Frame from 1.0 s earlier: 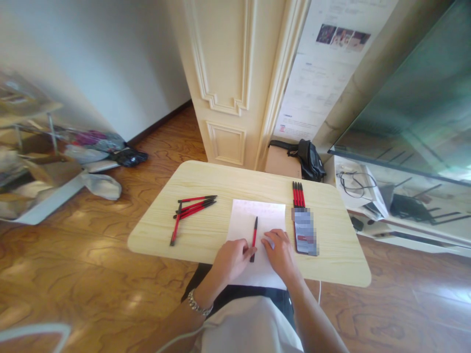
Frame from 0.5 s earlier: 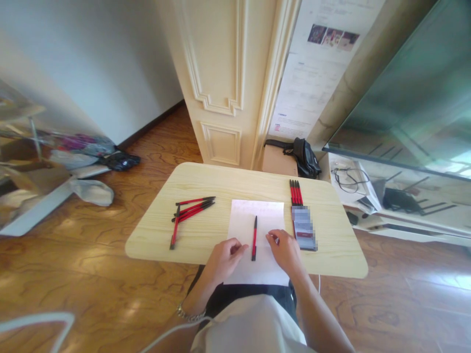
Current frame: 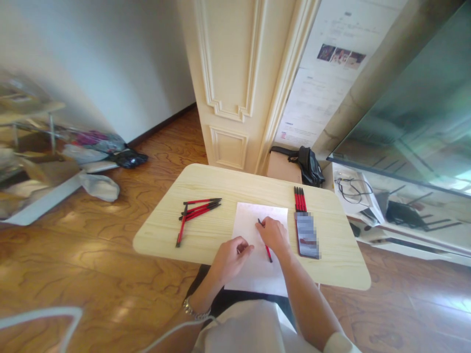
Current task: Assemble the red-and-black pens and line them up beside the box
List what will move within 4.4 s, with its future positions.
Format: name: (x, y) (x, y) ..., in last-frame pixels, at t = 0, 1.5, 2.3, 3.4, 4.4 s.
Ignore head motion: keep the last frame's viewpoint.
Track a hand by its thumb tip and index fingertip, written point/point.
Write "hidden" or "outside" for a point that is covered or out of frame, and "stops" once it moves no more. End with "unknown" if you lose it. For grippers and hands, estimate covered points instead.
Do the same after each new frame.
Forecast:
red pen barrel: (266, 247) (258, 256) (259, 255) (257, 254) (249, 264)
black pen grip tip: (260, 223) (261, 231) (263, 228) (261, 231) (269, 212)
left hand: (253, 247)/(250, 252) (262, 240)/(266, 245) (263, 242)/(266, 243) (262, 242)/(264, 238) (255, 247)/(259, 245)
right hand: (258, 223)/(263, 226) (266, 222)/(262, 223) (267, 221)/(260, 224) (264, 225)/(259, 222) (273, 207)/(269, 206)

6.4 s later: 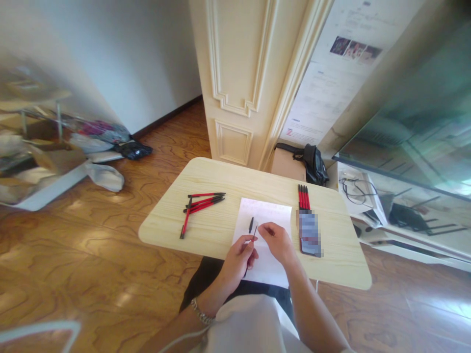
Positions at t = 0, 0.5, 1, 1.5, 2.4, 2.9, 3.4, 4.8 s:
red pen barrel: (249, 258) (252, 261) (252, 257) (258, 256) (259, 254) (262, 255) (258, 252) (279, 230)
thin ink refill: (255, 232) (271, 221) (264, 228) stops
left hand: (254, 243)/(257, 240) (259, 245)/(262, 244) (256, 246)/(259, 237) (264, 242)/(260, 236) (267, 239)/(260, 239) (269, 240)/(261, 241) (264, 240)/(260, 240) (263, 241)/(259, 240)
right hand: (261, 228)/(258, 231) (272, 215)/(270, 219) (264, 221)/(266, 226) (266, 233)/(259, 235) (267, 231)/(261, 232) (270, 227)/(267, 224) (273, 227)/(267, 223) (279, 229)/(278, 230)

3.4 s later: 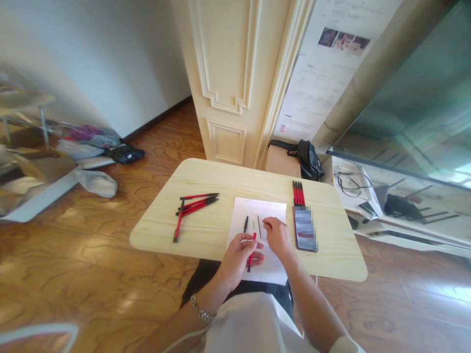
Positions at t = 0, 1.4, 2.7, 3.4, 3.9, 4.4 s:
red pen barrel: (252, 252) (274, 228) (274, 228) (273, 229) (274, 229) (268, 229)
left hand: (258, 240)/(254, 240) (257, 240)/(254, 240) (246, 248)/(245, 248) (255, 250)/(252, 248) (257, 249)/(255, 249) (260, 241)/(260, 231)
right hand: (268, 225)/(262, 222) (274, 227)/(273, 229) (282, 237)/(279, 240) (274, 218)/(275, 219) (271, 218)/(275, 219) (275, 220)/(272, 221)

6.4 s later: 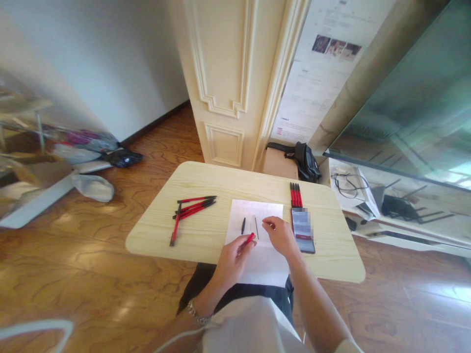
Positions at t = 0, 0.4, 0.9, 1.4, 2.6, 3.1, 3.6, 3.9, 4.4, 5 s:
red pen barrel: (247, 242) (243, 242) (247, 242) (248, 245) (242, 243) (247, 243) (251, 244) (250, 244) (249, 244) (236, 246)
thin ink refill: (257, 227) (255, 223) (267, 218) (266, 222) (248, 227) (254, 225) (260, 227) (259, 226) (257, 228) (250, 227)
small metal spring: (250, 227) (250, 227) (250, 227) (250, 227) (252, 225) (263, 211) (265, 213) (263, 216) (261, 220) hidden
left hand: (253, 244)/(256, 239) (248, 243)/(253, 239) (253, 244)/(256, 240) (255, 246)/(259, 243) (249, 244)/(252, 240) (252, 245)/(255, 240) (256, 247)/(258, 241) (255, 247)/(258, 242) (254, 247)/(258, 243) (242, 247)/(245, 241)
right hand: (265, 224)/(262, 222) (257, 222)/(259, 224) (272, 211)/(271, 208) (271, 215)/(271, 214) (252, 223)/(253, 226) (267, 213)/(264, 210) (270, 213)/(268, 212) (266, 215)/(264, 213) (263, 218)/(262, 215) (247, 219)/(250, 223)

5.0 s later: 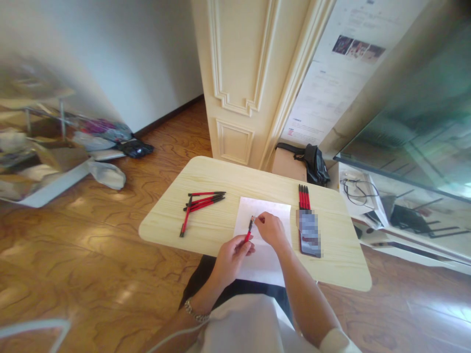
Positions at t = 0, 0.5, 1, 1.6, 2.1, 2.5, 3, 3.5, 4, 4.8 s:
red pen barrel: (244, 242) (248, 239) (254, 243) (257, 243) (260, 241) (263, 254) (262, 248) stops
black pen grip tip: (251, 224) (268, 213) (274, 212) (267, 228) (269, 228) (271, 231) (271, 227) (269, 230) stops
left hand: (251, 244)/(254, 238) (254, 243)/(257, 239) (260, 246)/(263, 242) (261, 246)/(265, 240) (264, 244)/(269, 242) (267, 246)/(273, 253) (269, 242)/(271, 244) (269, 244)/(270, 244) stops
right hand: (255, 217)/(258, 221) (272, 207)/(269, 209) (280, 206)/(277, 207) (271, 221)/(269, 221) (274, 223)/(272, 221) (276, 224)/(271, 227) (277, 219)/(270, 218) (271, 222)/(270, 227) (272, 220)/(269, 222) (269, 219)/(265, 223)

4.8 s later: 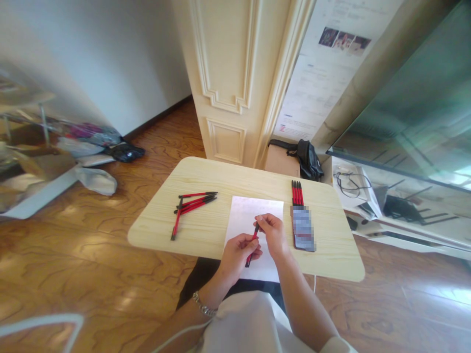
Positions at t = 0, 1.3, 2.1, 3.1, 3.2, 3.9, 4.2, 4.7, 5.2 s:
red pen barrel: (252, 246) (255, 243) (289, 219) (292, 217) (292, 217) (292, 214) (285, 213) (277, 218) (276, 219)
black pen grip tip: (257, 226) (258, 219) (275, 231) (274, 231) (274, 231) (278, 226) (267, 210) (262, 215) (263, 215)
left hand: (258, 241)/(259, 242) (259, 237)/(260, 239) (249, 234)/(255, 239) (250, 236)/(254, 240) (250, 236)/(254, 240) (253, 224)/(256, 220) (252, 223)/(257, 216) stops
right hand: (260, 217)/(256, 221) (262, 225)/(258, 214) (297, 210)/(289, 211) (305, 207)/(291, 220) (305, 207)/(292, 220) (300, 203)/(290, 211) (289, 205)/(276, 208) (263, 214)/(264, 216) (265, 215)/(264, 217)

